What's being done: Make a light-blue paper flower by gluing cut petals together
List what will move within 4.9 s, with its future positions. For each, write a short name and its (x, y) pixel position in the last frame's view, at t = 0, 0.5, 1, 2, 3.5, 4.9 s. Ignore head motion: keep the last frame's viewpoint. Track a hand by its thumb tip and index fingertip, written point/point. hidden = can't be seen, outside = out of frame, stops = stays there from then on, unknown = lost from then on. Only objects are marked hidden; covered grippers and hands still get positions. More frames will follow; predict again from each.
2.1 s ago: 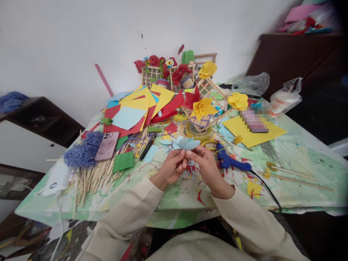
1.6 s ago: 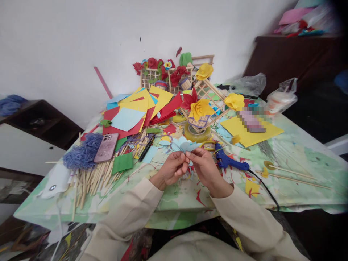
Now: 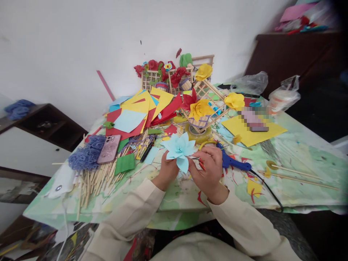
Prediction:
light-blue paper flower: (179, 151) (182, 151) (185, 152) (180, 158) (186, 150) (186, 157)
left hand: (188, 157)/(182, 154) (188, 158)/(186, 155) (190, 161)/(187, 157) (182, 163)/(177, 161) (189, 159)/(187, 159) (183, 160)/(186, 166)
right hand: (191, 157)/(192, 157) (192, 162)/(186, 164) (194, 159)/(189, 162) (195, 162)/(194, 163) (192, 158)/(202, 147) (192, 162)/(187, 166)

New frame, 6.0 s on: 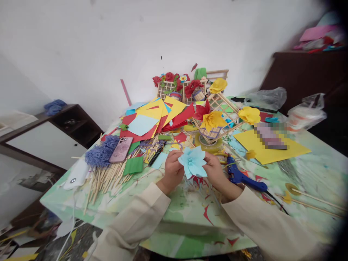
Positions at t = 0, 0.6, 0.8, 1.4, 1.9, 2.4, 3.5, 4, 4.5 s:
light-blue paper flower: (192, 162) (189, 155) (191, 156) (196, 167) (196, 168) (194, 169) (199, 156) (212, 163) (203, 147)
right hand: (193, 160)/(189, 161) (197, 158)/(195, 158) (191, 167)/(189, 158) (192, 175)/(195, 176) (191, 178)/(192, 174) (190, 174)/(190, 175) (196, 163)/(195, 162) (211, 160)/(207, 159) (195, 157)/(194, 154)

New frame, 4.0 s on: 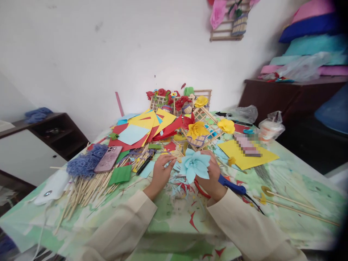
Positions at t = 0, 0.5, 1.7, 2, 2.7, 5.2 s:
light-blue paper flower: (195, 165) (188, 153) (180, 161) (183, 164) (183, 169) (197, 158)
left hand: (175, 161)/(177, 159) (177, 163)/(177, 163) (174, 170)/(178, 169) (176, 168)/(179, 168) (178, 170)/(177, 172) (160, 189)/(184, 181)
right hand: (194, 164)/(191, 162) (181, 162)/(181, 160) (179, 170)/(176, 168) (180, 170)/(179, 168) (183, 171)/(182, 172) (187, 162)/(189, 160)

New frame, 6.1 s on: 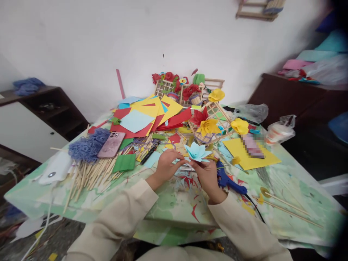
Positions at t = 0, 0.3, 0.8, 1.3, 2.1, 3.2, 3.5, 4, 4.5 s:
light-blue paper flower: (197, 152) (195, 156) (209, 158) (204, 153) (198, 161) (183, 156) (183, 157) (178, 155) (174, 151)
left hand: (188, 161)/(184, 160) (188, 163)/(185, 162) (189, 165)/(187, 164) (196, 168)/(199, 172) (190, 167)/(191, 170) (185, 163)/(184, 162) (185, 167)/(183, 164) (184, 162)/(181, 161) (182, 158)/(180, 157)
right hand: (189, 163)/(189, 160) (190, 164)/(189, 164) (204, 161)/(202, 165) (196, 159)/(194, 161) (189, 167)/(190, 165) (184, 169)/(182, 172) (184, 170)/(181, 174) (183, 170)/(180, 172) (182, 170)/(179, 170)

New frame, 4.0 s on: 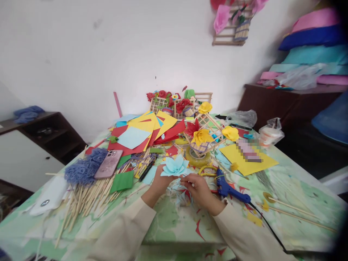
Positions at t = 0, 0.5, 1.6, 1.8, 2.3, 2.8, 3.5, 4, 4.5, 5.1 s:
light-blue paper flower: (176, 167) (172, 163) (148, 147) (149, 148) (153, 150) (181, 158) (172, 150) (174, 152) (173, 149) (181, 157)
left hand: (182, 173)/(179, 173) (180, 170)/(178, 169) (157, 153)/(159, 154) (155, 154)/(157, 155) (158, 157)/(162, 158) (177, 166)/(180, 169) (171, 155)/(175, 160) (178, 163)/(176, 163) (177, 163)/(179, 166) (176, 169)/(178, 164)
right hand: (183, 182)/(180, 184) (181, 182)/(179, 182) (191, 172)/(189, 171) (191, 170)/(191, 169) (194, 168)/(195, 169) (199, 184)/(194, 184) (189, 167)/(189, 169) (184, 163)/(182, 163) (177, 163)/(176, 160) (176, 167)/(176, 173)

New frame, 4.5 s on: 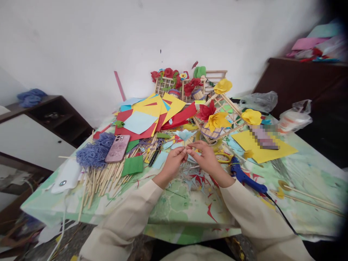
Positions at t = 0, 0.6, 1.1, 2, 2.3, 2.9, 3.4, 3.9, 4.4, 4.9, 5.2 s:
light-blue paper flower: (184, 136) (193, 144) (183, 144) (182, 146) (184, 147) (182, 144) (165, 134) (160, 133) (147, 126) (151, 126) (153, 129)
left hand: (189, 150)/(191, 153) (187, 156)/(190, 151) (190, 154)/(188, 151) (189, 154)/(188, 152) (191, 156)/(189, 152) (188, 154)/(183, 153) (171, 141)/(169, 143) (167, 140)/(165, 141) (148, 133)/(149, 136) (158, 137)/(155, 137) (161, 139)/(159, 139)
right hand: (188, 150)/(186, 147) (187, 154)/(187, 160) (187, 156)/(187, 159) (190, 155)/(188, 157) (190, 156)/(190, 158) (207, 147)/(208, 149) (226, 139)/(224, 147) (186, 197)/(183, 191) (192, 160)/(195, 164) (192, 158)/(190, 153) (199, 154)/(195, 150)

